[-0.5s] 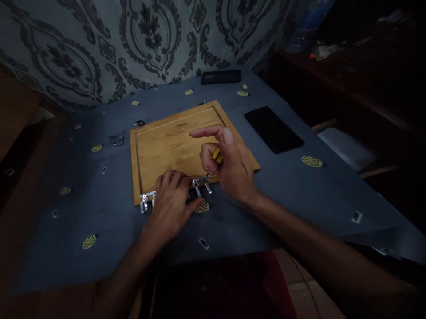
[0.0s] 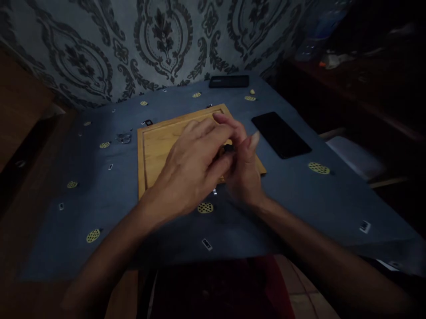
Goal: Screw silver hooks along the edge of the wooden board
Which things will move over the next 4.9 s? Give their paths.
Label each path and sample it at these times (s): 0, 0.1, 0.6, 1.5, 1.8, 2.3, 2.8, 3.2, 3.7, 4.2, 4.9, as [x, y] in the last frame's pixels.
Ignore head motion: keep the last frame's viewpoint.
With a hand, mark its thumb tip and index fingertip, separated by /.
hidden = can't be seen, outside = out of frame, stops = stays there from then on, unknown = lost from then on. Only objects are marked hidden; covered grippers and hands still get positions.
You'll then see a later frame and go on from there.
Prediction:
yellow and black screwdriver: [225, 152] [225, 148] [224, 150] [223, 150] [216, 146] [219, 148] stops
left hand: [232, 148]/[241, 148] [233, 146]/[239, 155] [235, 149]/[237, 152] [229, 151]/[236, 141] [223, 146]/[231, 132] [226, 149]/[234, 137] [226, 150]/[233, 138] [229, 150]/[232, 139] [224, 149]/[232, 140] [229, 152]/[235, 140] [223, 150]/[238, 137]
right hand: [245, 125]/[209, 116] [250, 125]/[211, 114] [226, 172]/[226, 176] [209, 189]/[216, 200] stops

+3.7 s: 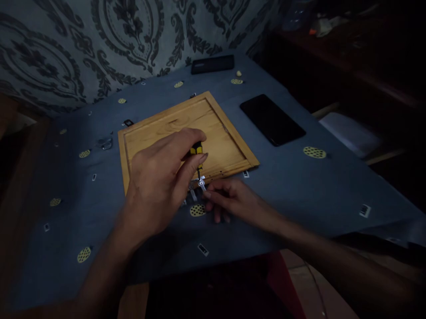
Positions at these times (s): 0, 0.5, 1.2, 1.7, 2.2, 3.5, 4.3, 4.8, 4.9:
left hand: [203, 153]/[211, 142] [209, 156]/[214, 142] [202, 154]/[217, 138] [201, 155]/[217, 140] [195, 153]/[205, 135] [203, 156]/[216, 143] [205, 158]/[221, 147] [205, 160]/[225, 150] [204, 160]/[223, 151]

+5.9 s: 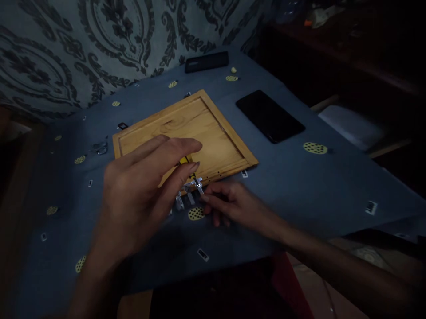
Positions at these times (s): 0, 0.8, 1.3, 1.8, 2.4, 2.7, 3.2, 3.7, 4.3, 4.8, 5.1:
yellow and black screwdriver: [187, 165] hidden hidden [133, 192] [180, 173] [181, 173] [186, 174] [183, 171] [186, 169] [187, 165] [188, 169]

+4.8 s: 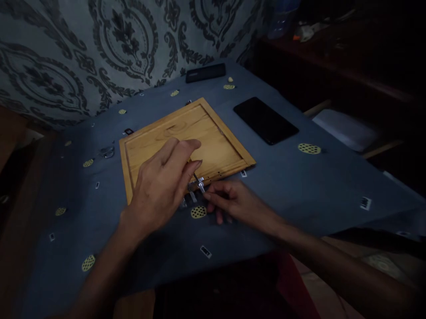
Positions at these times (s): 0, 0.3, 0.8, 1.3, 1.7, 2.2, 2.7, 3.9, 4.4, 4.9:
yellow and black screwdriver: [190, 163] [190, 167] [187, 163] [192, 165] [178, 156] [184, 162] [186, 161] hidden [199, 161] [193, 163]
left hand: [195, 160]/[201, 147] [196, 160]/[201, 150] [192, 161]/[202, 141] [193, 169]/[208, 150] [182, 158]/[190, 128] [191, 162]/[195, 150] [193, 163]/[201, 154] unknown

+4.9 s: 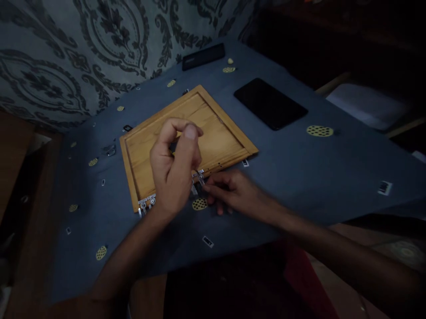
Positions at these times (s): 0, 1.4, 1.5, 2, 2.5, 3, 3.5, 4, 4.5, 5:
yellow and black screwdriver: [180, 155] [168, 162] [169, 162] [171, 161] [177, 158] [179, 154] [147, 158] [145, 168] [165, 164] [172, 163]
left hand: [196, 115]/[200, 137] [180, 129]/[184, 149] [181, 130]/[186, 149] [182, 134]/[186, 150] [196, 125]/[199, 150] [199, 119]/[202, 151] [161, 107]/[176, 150] [152, 122]/[172, 157] [183, 131]/[189, 156] [188, 133]/[193, 156]

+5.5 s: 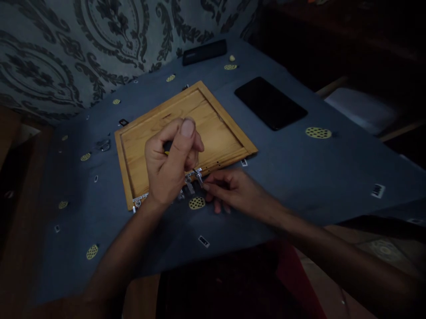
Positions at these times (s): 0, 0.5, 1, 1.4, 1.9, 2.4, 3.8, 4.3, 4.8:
yellow and black screwdriver: [175, 153] [181, 152] [158, 153] [160, 155] [120, 137] [174, 132] [166, 147] stops
silver metal hook: hidden hidden hidden hidden hidden hidden [107, 156] [102, 153] [121, 142]
left hand: [197, 115]/[200, 153] [205, 118]/[204, 157] [152, 91]/[174, 152] [153, 104]/[170, 156] outside/[38, 126] [63, 109]/[97, 140] [108, 156]/[103, 151] [100, 152]/[97, 149] [120, 143]/[123, 143]
right hand: [194, 187]/[203, 193] [197, 184]/[204, 191] [201, 181]/[205, 186] [202, 182]/[205, 185] [203, 179]/[204, 181] [148, 179]/[173, 189] [209, 128]/[210, 130] unknown

